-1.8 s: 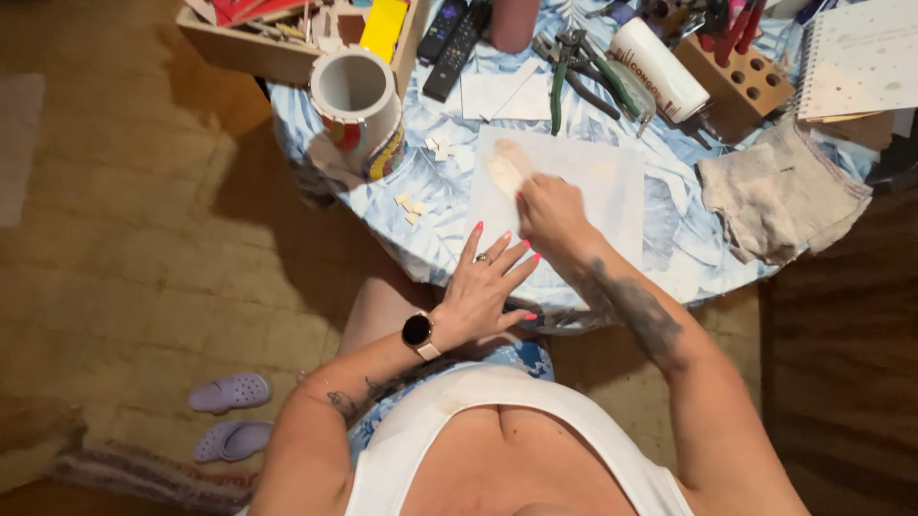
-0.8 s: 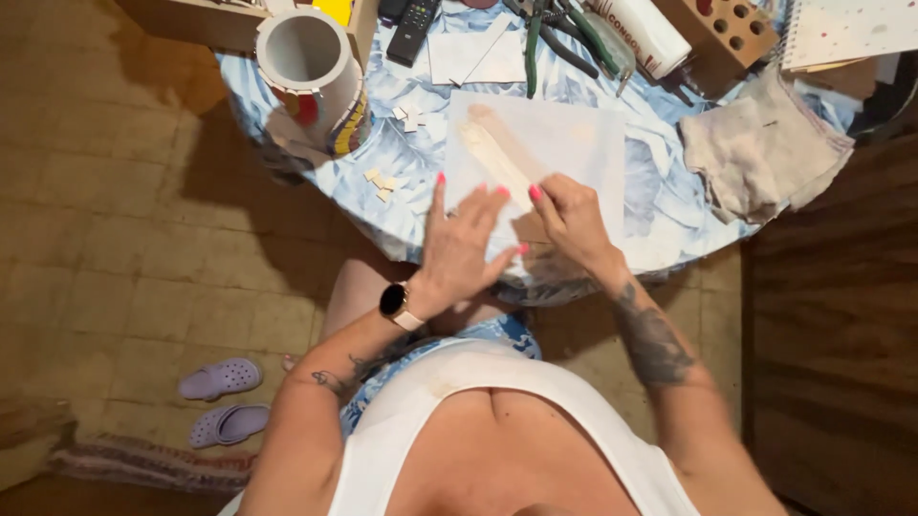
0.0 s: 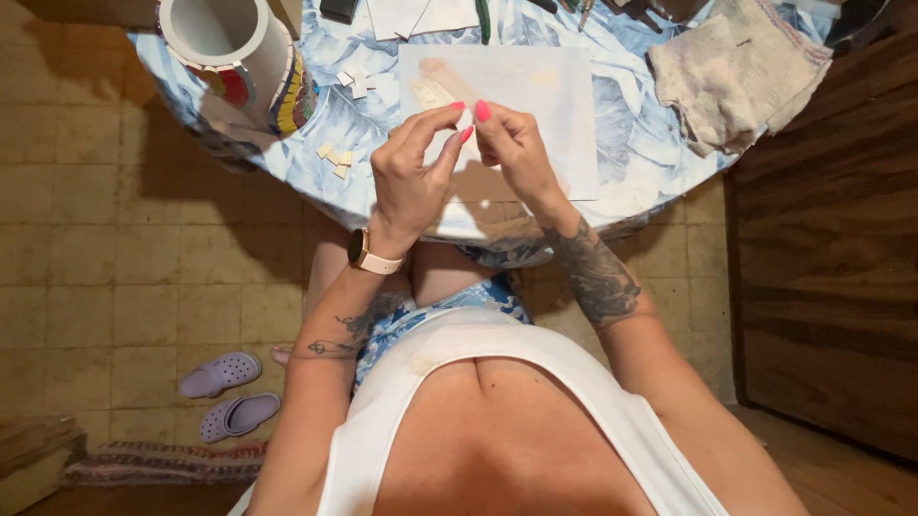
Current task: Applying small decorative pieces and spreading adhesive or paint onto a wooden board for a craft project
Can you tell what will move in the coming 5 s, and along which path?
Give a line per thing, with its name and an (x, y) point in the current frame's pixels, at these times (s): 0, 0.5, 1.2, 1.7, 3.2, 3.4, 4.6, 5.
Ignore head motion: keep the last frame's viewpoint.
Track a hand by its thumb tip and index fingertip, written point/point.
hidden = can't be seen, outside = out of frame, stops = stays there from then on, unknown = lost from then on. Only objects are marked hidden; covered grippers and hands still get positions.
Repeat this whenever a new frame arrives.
small white mosaic tile: (466, 119) (478, 152) hidden hidden (471, 153) (470, 154) hidden hidden
small white mosaic tile: (346, 158) (346, 158) (346, 158) (346, 158) (346, 158) (346, 158) (346, 158) (341, 140)
left hand: (465, 130)/(464, 112) (475, 181)/(466, 145) (488, 249)/(483, 194) (489, 252)/(485, 194) (478, 171)/(471, 136) (478, 172)/(471, 138) (297, 169)/(283, 153) (304, 170)/(295, 148)
right hand: (479, 106)/(475, 140) (480, 137)/(485, 159) (464, 124)/(484, 135) (434, 100)/(453, 103) (508, 150)/(468, 166) (507, 149)/(464, 164) (352, 93)/(353, 95) (342, 131)/(342, 126)

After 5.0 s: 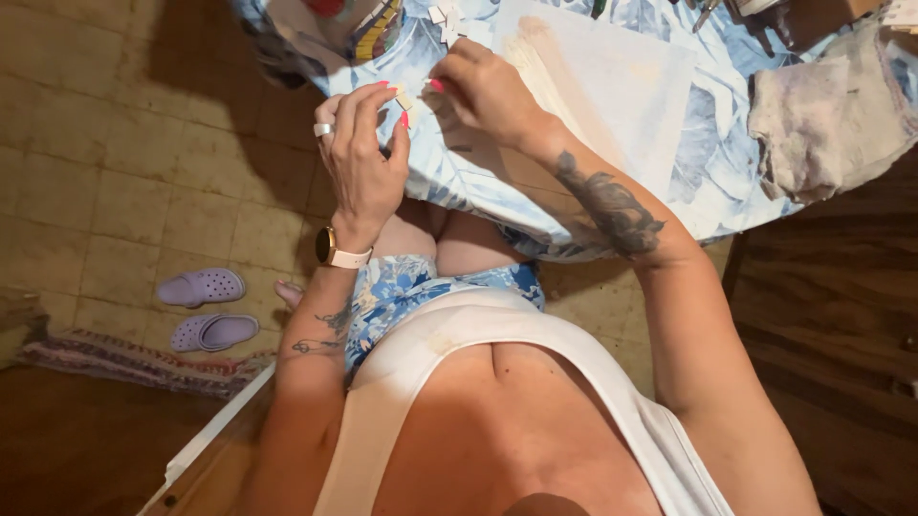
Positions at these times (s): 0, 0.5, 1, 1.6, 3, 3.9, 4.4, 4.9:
small white mosaic tile: (425, 90) (505, 123) (553, 159) hidden hidden (586, 185) (571, 192) hidden
left hand: (395, 121)/(394, 95) (515, 135)/(514, 107) (572, 197)/(572, 155) (553, 253)/(570, 191) (552, 254)/(568, 190) (577, 207)/(598, 185) (573, 211)/(586, 189) (561, 251)/(571, 197)
right hand: (437, 84)/(437, 78) (520, 118)/(516, 135) (572, 158)/(570, 171) (525, 68)/(536, 71) (530, 80)/(542, 81) (601, 183)/(599, 204) (583, 187)/(580, 201) (557, 126)/(568, 126)

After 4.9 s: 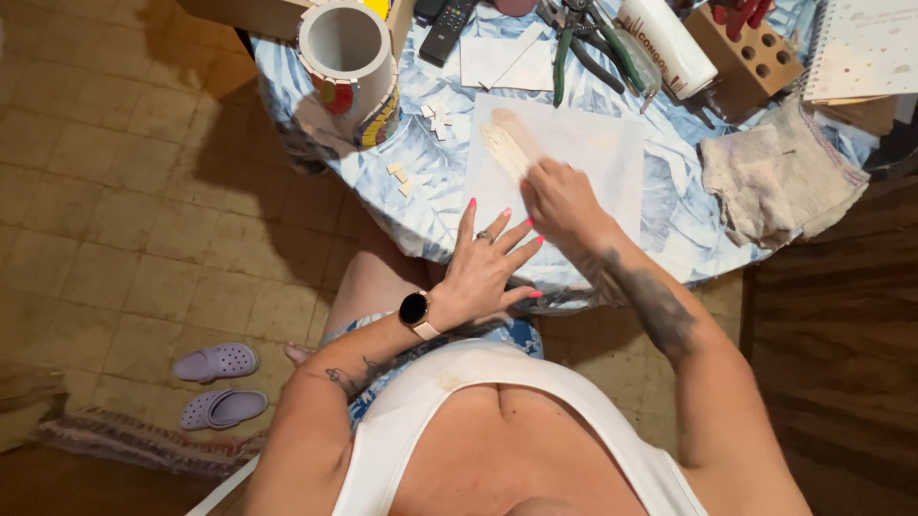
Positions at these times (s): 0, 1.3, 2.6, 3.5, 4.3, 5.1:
left hand: (535, 290)/(540, 242) (532, 298)/(540, 242) (540, 248)/(551, 208) (535, 248)/(546, 224) (532, 293)/(543, 243) (534, 294)/(544, 242)
right hand: (525, 187)/(535, 187) (513, 178)/(523, 179) (549, 227)/(546, 236) (543, 233)/(536, 244) (509, 180)/(522, 180) (554, 235)/(566, 232)

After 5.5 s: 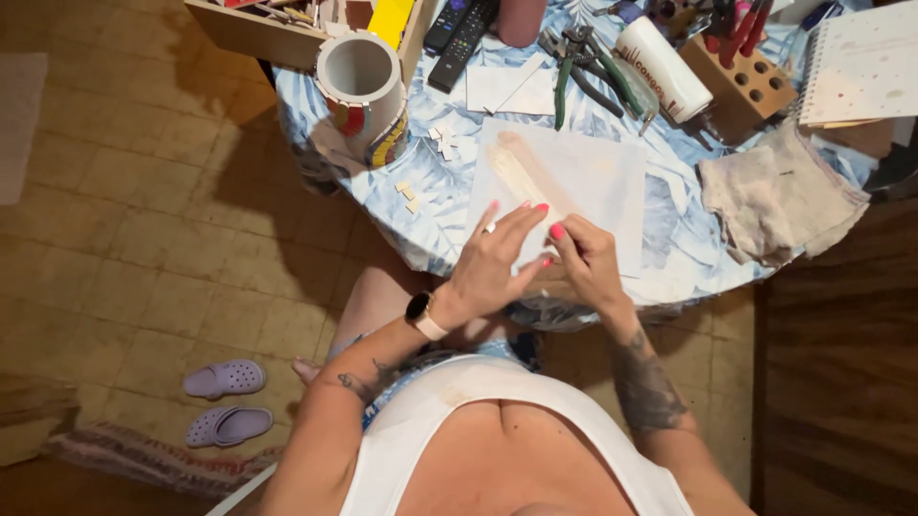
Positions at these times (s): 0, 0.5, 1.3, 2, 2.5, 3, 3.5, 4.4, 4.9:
small white mosaic tile: hidden (532, 224) (527, 186) (524, 188) (535, 202) hidden hidden hidden (543, 184)
left hand: (547, 264)/(549, 212) (539, 232)/(548, 209) (529, 198)/(537, 171) (526, 201)/(533, 168) (526, 212)/(537, 193) (544, 265)/(542, 232) (533, 306)/(539, 262) (530, 307)/(538, 260) (544, 215)/(542, 173)
right hand: (552, 227)/(548, 245) (539, 217)/(530, 237) (525, 206)/(515, 205) (533, 193)/(515, 203) (546, 196)/(529, 211) (551, 234)/(558, 242) (507, 190)/(518, 189) (560, 253)/(567, 248) (552, 180)/(534, 196)

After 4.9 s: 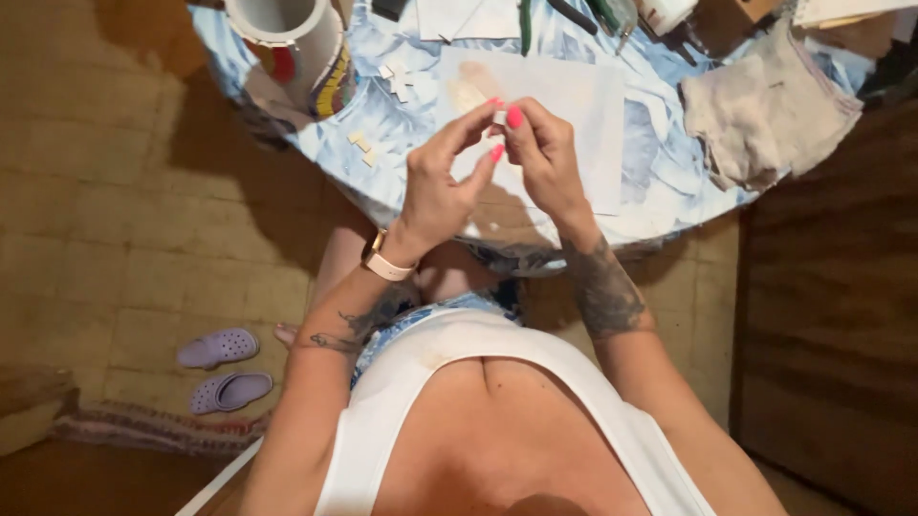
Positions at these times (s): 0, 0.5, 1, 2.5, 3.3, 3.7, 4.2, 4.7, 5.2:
small white mosaic tile: (499, 116) (492, 123) (490, 123) hidden hidden hidden (511, 181) hidden hidden
left hand: (503, 153)/(497, 103) (485, 138)/(495, 108) (481, 133)/(490, 110) (502, 184)/(496, 149) (497, 242)/(496, 200) (507, 198)/(517, 167) (503, 194)/(510, 171) (514, 204)/(507, 175) (507, 252)/(507, 199)
right hand: (510, 110)/(492, 132) (506, 115)/(486, 135) (502, 134)/(488, 139) (507, 159)/(507, 174) (509, 167)/(526, 173) (512, 179)/(515, 193) (514, 171)/(517, 188) (519, 178)/(519, 193) (476, 127)/(491, 136)

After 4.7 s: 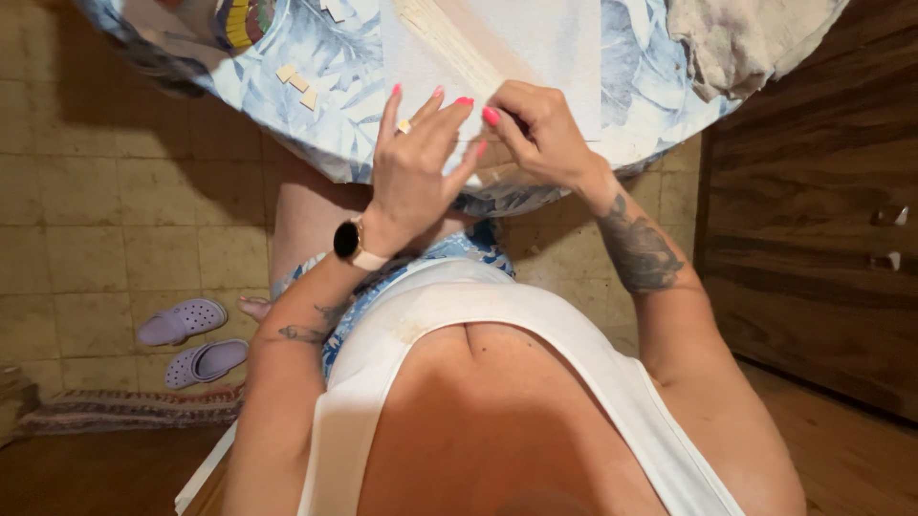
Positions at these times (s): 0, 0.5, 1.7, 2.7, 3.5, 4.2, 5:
small white mosaic tile: (287, 73) (287, 73) (287, 73) (422, 64) hidden hidden (485, 103)
left hand: (485, 144)/(474, 109) (480, 198)/(474, 137) (239, 127)/(233, 99) (420, 70)/(413, 40) (469, 199)/(464, 122) (488, 160)/(468, 99) (480, 118)/(484, 92)
right hand: (487, 111)/(489, 128) (428, 46)/(447, 56) (277, 46)/(279, 36) (422, 50)/(419, 66) (482, 94)/(502, 104) (516, 98)/(525, 119) (494, 89)/(500, 119)

